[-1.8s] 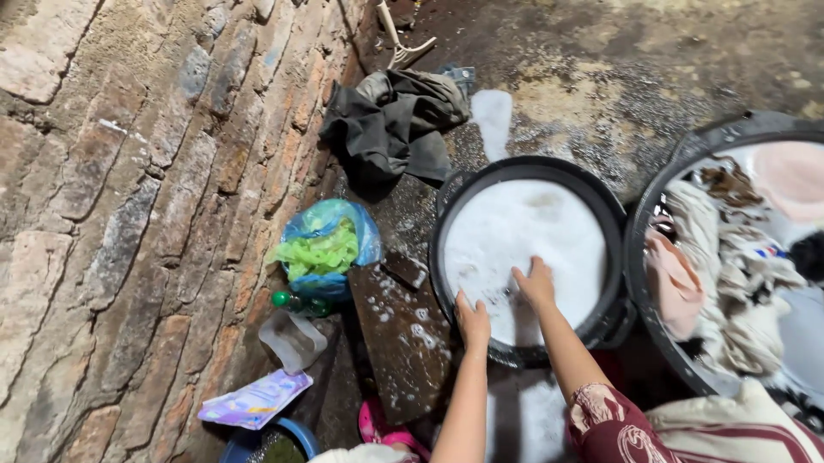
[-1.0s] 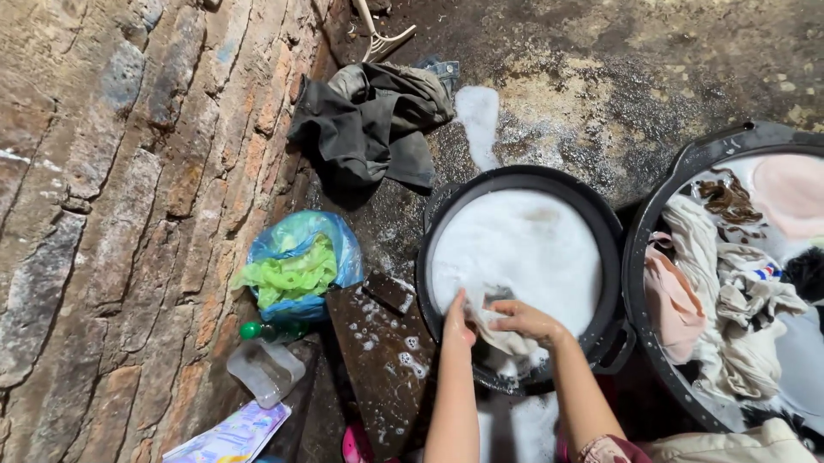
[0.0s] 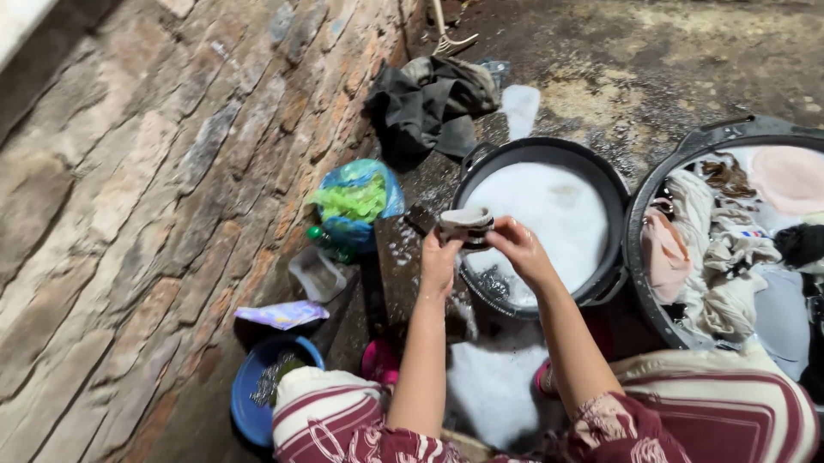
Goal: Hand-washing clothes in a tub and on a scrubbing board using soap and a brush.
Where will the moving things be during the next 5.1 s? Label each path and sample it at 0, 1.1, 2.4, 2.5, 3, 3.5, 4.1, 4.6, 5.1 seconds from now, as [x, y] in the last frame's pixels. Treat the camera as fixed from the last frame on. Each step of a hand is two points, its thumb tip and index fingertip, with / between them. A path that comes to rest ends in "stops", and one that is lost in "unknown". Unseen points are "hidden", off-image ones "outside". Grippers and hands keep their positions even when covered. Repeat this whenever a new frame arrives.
white sock with black stripes: [465, 229] [430, 272] [439, 292] [439, 291] [438, 289] [450, 283] [450, 292] [438, 296] [454, 311]
dark scrubbing brush: [420, 220] [420, 220] [439, 227] [443, 227] [462, 226] [467, 250] [505, 258] [479, 282] [503, 278]
left hand: [465, 235]/[460, 218] [421, 304]/[427, 295] [420, 249]/[421, 243] [426, 247]/[430, 242] [418, 242]/[421, 243] [432, 266]/[436, 264] [414, 283]/[410, 276] [437, 287]/[427, 284] [442, 294]/[438, 290]
right hand: [489, 240]/[486, 226] [450, 312]/[454, 311] [434, 244]/[441, 222] [434, 242]/[432, 227] [448, 235]/[458, 222] [454, 265]/[456, 247] [490, 276]/[489, 250] [459, 294]/[466, 272] [480, 291]/[488, 268]

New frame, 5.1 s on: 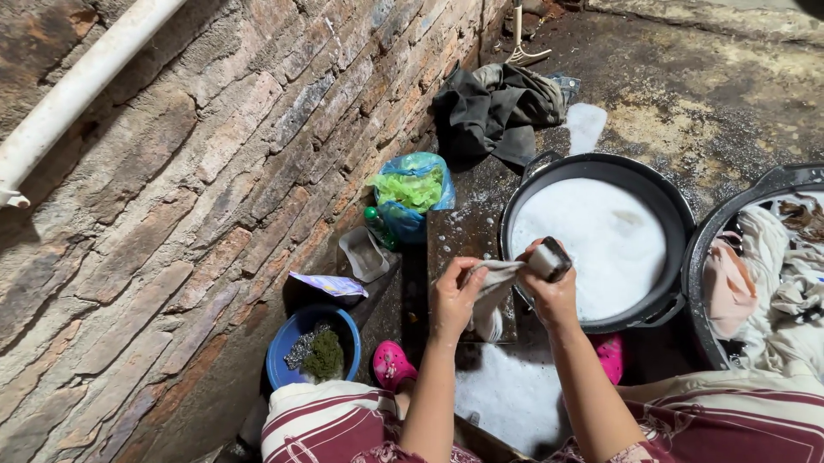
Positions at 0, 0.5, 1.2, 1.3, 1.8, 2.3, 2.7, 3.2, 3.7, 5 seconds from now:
white sock with black stripes: [493, 288] [490, 283] [478, 290] [478, 293] [474, 294] [472, 307] [468, 306] stops
dark scrubbing brush: [550, 260] [530, 241] [537, 265] [538, 268] [473, 234] [468, 280] [465, 280] [457, 267] [463, 244] [460, 243]
left hand: [484, 269]/[480, 266] [486, 256]/[479, 253] [478, 309]/[477, 290] [481, 313]/[474, 289] [476, 324]/[474, 308] [476, 321]/[472, 306] [474, 323]/[471, 309] [472, 330]/[471, 315] stops
right hand: [522, 273]/[533, 251] [515, 250]/[517, 241] [556, 272]/[557, 282] [539, 259]/[539, 254] [463, 252]/[462, 235] [465, 276]/[463, 264] [464, 279]/[461, 262] [457, 277]/[446, 260] [458, 256]/[454, 240] [455, 254]/[451, 238]

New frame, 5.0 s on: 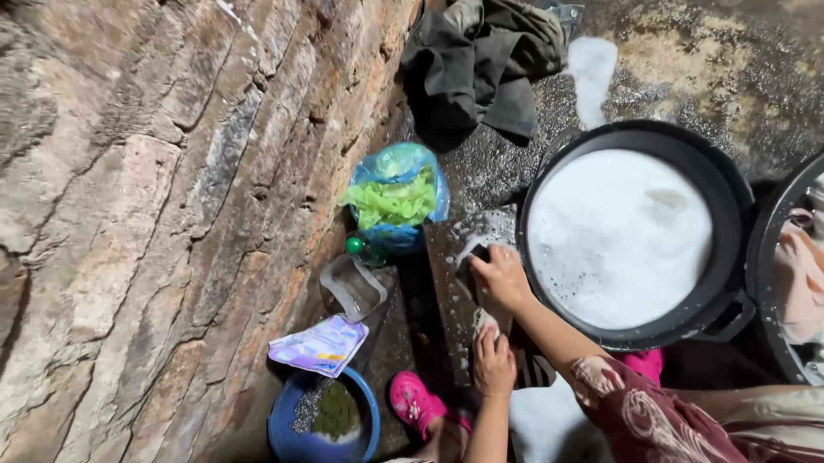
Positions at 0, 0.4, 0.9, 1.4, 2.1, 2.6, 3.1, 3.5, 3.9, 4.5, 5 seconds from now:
white sock with black stripes: [492, 319] [494, 317] [493, 315] [496, 311] [492, 315] [493, 313] [493, 316] [492, 316] [488, 307] [507, 352] [507, 352]
dark scrubbing brush: [480, 258] [496, 252] [493, 249] [487, 238] [480, 252] [478, 245] [486, 243] [489, 248] [485, 234] [589, 269] [521, 308]
left hand: [507, 349]/[504, 337] [508, 349]/[505, 337] [506, 347]/[504, 336] [509, 346]/[503, 334] [505, 345]/[503, 333] [507, 347]/[504, 334] [507, 352]/[505, 339] [507, 346]/[505, 336] [505, 343]/[501, 334] [499, 312]/[493, 302] [493, 325]/[490, 312]
right hand: [477, 273]/[469, 255] [491, 270]/[486, 245] [487, 268]/[482, 247] [484, 252]/[484, 238] [479, 275]/[471, 261] [479, 260]/[473, 246] [479, 254]/[481, 238] [492, 273]/[479, 246] [479, 249]/[479, 233] [584, 275]/[582, 270] [520, 310]/[522, 296]

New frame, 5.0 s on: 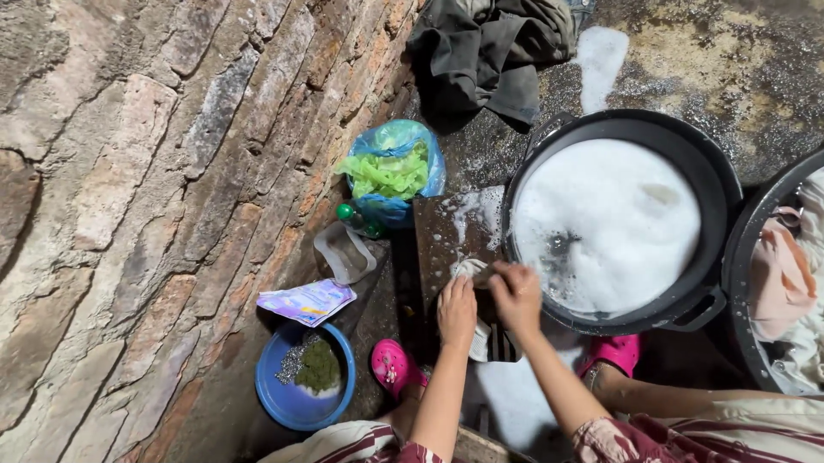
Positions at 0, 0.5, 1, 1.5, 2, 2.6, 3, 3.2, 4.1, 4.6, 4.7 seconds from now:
white sock with black stripes: [482, 322] [482, 325] [482, 321] [482, 313] [470, 287] [469, 280] [469, 280] [468, 283] [490, 316] [472, 318] [471, 320]
dark scrubbing brush: [494, 278] [471, 265] [469, 250] [470, 240] [471, 230] [468, 225] [471, 215] [506, 218] hidden hidden hidden
left hand: [471, 296]/[469, 283] [472, 310]/[470, 299] [475, 306]/[472, 296] [475, 309]/[473, 296] [477, 309]/[475, 292] [478, 312]/[476, 291] [475, 312]/[475, 291] [473, 301]/[469, 284] [467, 306]/[464, 295] [477, 321]/[472, 307] [476, 321]/[470, 307]
right hand: [493, 279]/[497, 267] [462, 279]/[462, 260] [458, 267]/[456, 246] [462, 251]/[460, 235] [463, 240]/[462, 223] [460, 230]/[461, 217] [464, 225]/[463, 208] [504, 210]/[509, 196] [500, 294]/[493, 294] [482, 313]/[476, 304] [482, 317]/[475, 305]

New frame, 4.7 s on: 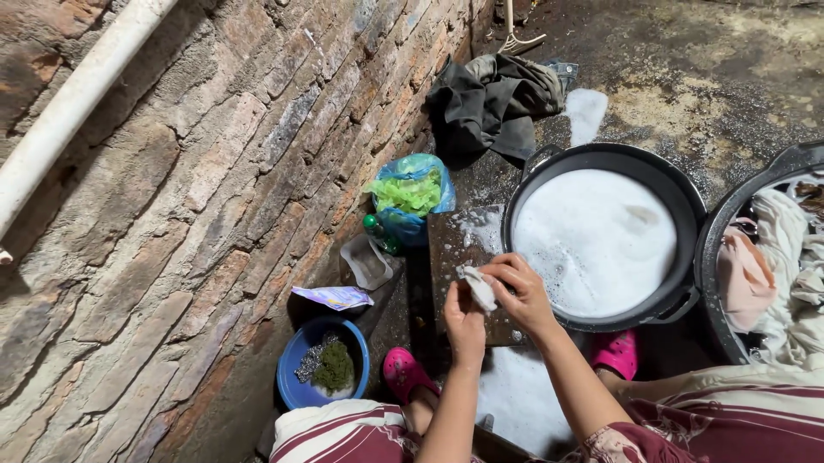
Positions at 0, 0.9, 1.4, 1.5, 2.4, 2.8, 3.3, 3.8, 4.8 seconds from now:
white sock with black stripes: [480, 288] [499, 289] [503, 311] [501, 310] [482, 319] [474, 309] [473, 302] [476, 296] [475, 293]
dark scrubbing brush: hidden hidden hidden hidden hidden hidden hidden [558, 274] [458, 238]
left hand: [485, 292]/[479, 281] [462, 298]/[466, 296] [494, 301]/[500, 302] [490, 298]/[496, 297] [467, 275]/[467, 277] [476, 254]/[470, 255] [477, 251]/[470, 251] [479, 305]/[472, 286] [477, 312]/[475, 300]
right hand: [489, 282]/[483, 272] [531, 268]/[526, 270] [509, 287]/[501, 288] [509, 288]/[507, 282] [504, 299]/[504, 307] [487, 274]/[495, 276] [481, 294]/[479, 288] [547, 271]/[558, 272] [454, 243]/[455, 231]

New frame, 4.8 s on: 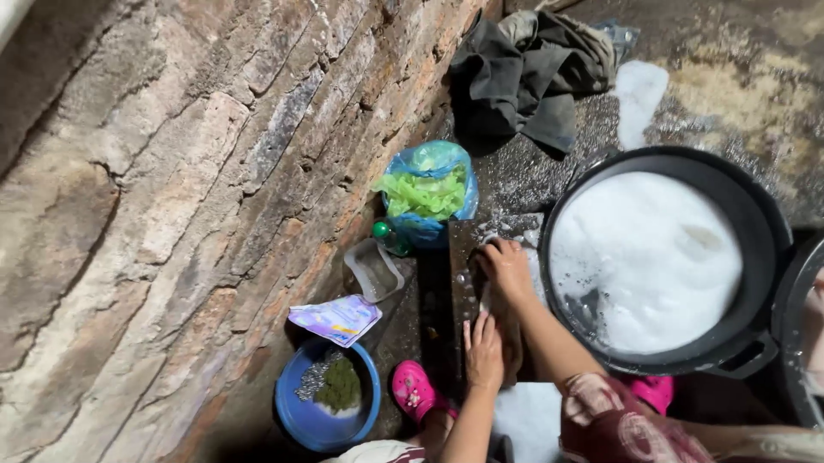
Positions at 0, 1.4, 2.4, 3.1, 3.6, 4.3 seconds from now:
white sock with black stripes: [500, 315] [500, 323] [496, 321] [500, 314] [501, 311] [500, 334]
dark scrubbing brush: [487, 257] [499, 287] [499, 302] [491, 261] [495, 254] [492, 299]
right hand: [482, 262]/[484, 248] [495, 301]/[492, 278] [493, 309]/[491, 292] [480, 266]/[484, 255] [486, 255]/[490, 247] [484, 310]/[483, 295]

